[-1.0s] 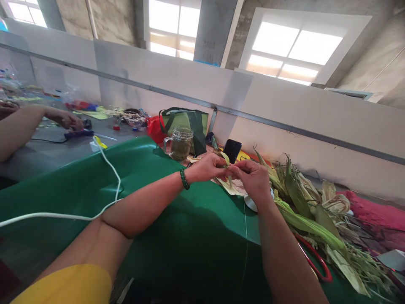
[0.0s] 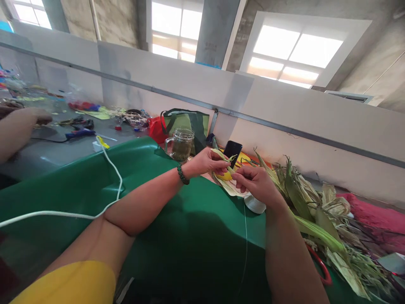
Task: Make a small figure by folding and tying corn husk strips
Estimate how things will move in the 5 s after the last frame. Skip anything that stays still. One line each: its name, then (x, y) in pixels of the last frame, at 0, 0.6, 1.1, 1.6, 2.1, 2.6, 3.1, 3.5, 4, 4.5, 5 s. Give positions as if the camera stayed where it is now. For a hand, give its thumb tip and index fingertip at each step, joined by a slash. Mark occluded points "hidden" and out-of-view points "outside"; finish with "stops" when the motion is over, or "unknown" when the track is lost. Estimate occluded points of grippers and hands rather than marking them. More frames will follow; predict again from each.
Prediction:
left hand: (233, 165)/(230, 166) (233, 167)/(228, 165) (234, 176)/(230, 175) (234, 169)/(236, 163) (236, 172)/(233, 172) (235, 171)/(231, 172) (232, 175)/(231, 169) (240, 170)/(237, 164) (238, 168)/(234, 167) (235, 167)/(231, 167) (236, 168)/(230, 167)
right hand: (229, 173)/(234, 183) (228, 174)/(233, 182) (234, 167)/(236, 173) (234, 165)/(235, 164) (237, 162)/(239, 168) (238, 161)/(241, 168) (233, 164)/(235, 169) (238, 160)/(241, 166) (233, 162)/(234, 163) (234, 162)/(235, 168) (233, 162)/(234, 167)

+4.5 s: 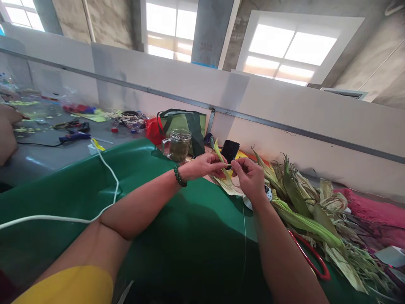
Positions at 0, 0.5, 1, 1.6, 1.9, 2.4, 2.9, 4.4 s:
left hand: (232, 166)/(228, 166) (233, 167)/(227, 166) (233, 167)/(227, 166) (232, 162)/(231, 158) (233, 160)/(233, 160) (230, 156)/(227, 164) (225, 167)/(225, 171) (226, 166)/(220, 168)
right hand: (231, 161)/(232, 167) (230, 161)/(231, 166) (228, 162)/(230, 163) (231, 158)/(233, 160) (225, 163)/(225, 165) (226, 161)/(226, 162) (228, 161)/(229, 165) (216, 171)/(221, 184)

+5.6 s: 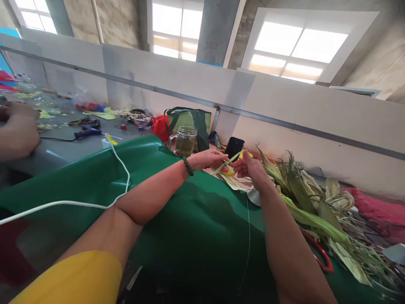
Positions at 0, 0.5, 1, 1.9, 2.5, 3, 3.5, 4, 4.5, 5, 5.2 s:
left hand: (233, 159)/(230, 167) (233, 161)/(225, 166) (229, 159)/(224, 163) (229, 159)/(225, 161) (230, 157)/(226, 162) (232, 152)/(223, 161) (230, 162)/(225, 160) (233, 155)/(228, 165) (230, 165)/(228, 168) (231, 162)/(227, 164) (232, 166)/(230, 163)
right hand: (239, 151)/(234, 168) (229, 160)/(230, 174) (230, 157)/(229, 170) (224, 165)/(225, 173) (223, 165)/(227, 174) (227, 160)/(229, 168) (231, 156)/(231, 157) (230, 160)/(229, 160) (231, 162)/(231, 161) (247, 151)/(242, 152) (233, 158)/(231, 158)

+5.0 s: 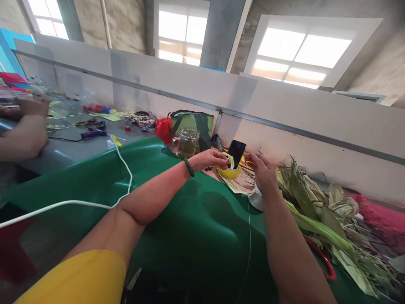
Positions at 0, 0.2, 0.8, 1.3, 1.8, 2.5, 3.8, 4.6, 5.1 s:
knotted pale green corn husk strip: (230, 160) (228, 160) (229, 159) (229, 161) (231, 164) (231, 163) (231, 162) (232, 162) (237, 148)
left hand: (232, 164)/(228, 166) (234, 169)/(231, 166) (229, 145)/(228, 160) (233, 164)/(230, 166) (235, 171)/(232, 171) (235, 169)/(231, 169) (233, 162)/(230, 165) (231, 164)/(227, 166) (226, 144)/(227, 156)
right hand: (248, 154)/(243, 155) (235, 160)/(232, 161) (233, 160)/(230, 157) (231, 161)/(227, 158) (228, 165)/(231, 165) (230, 162)/(232, 159) (234, 162)/(232, 162) (241, 160)/(239, 158) (251, 154)/(251, 157)

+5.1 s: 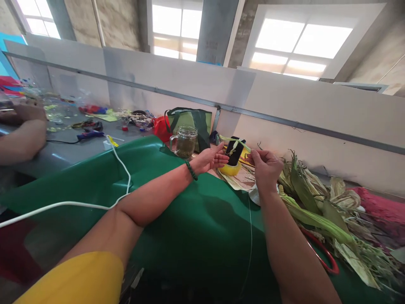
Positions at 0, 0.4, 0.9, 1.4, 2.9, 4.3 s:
knotted pale green corn husk strip: (236, 144) (226, 150) (221, 150) (228, 154) (225, 155) (231, 151)
left hand: (225, 141)/(226, 153) (221, 147)/(227, 152) (223, 141)/(226, 150) (229, 146)/(231, 156) (226, 156)/(221, 151) (234, 151)/(227, 155)
right hand: (251, 150)/(251, 153) (245, 155)/(243, 158) (230, 162)/(228, 165) (234, 161)/(230, 165) (227, 158)/(227, 158) (227, 157)/(227, 160)

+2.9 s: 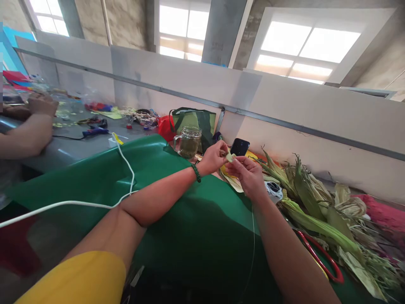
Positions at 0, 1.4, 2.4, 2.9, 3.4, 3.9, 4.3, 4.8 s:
knotted pale green corn husk strip: (230, 157) (236, 153) (237, 157) (236, 161) (233, 160) (231, 165) (232, 162) (239, 158)
left hand: (230, 158)/(225, 152) (239, 153)/(231, 156) (239, 158)/(236, 156) (237, 166)/(234, 165) (237, 165)/(231, 162) (237, 161)/(234, 153) (234, 164)/(233, 163) (239, 155)/(241, 154)
right hand: (232, 160)/(231, 160) (232, 159)/(231, 162) (231, 157)/(230, 163) (242, 155)/(242, 159) (238, 157)/(237, 158) (232, 162)/(234, 163) (231, 162)/(234, 164) (241, 156)/(245, 157)

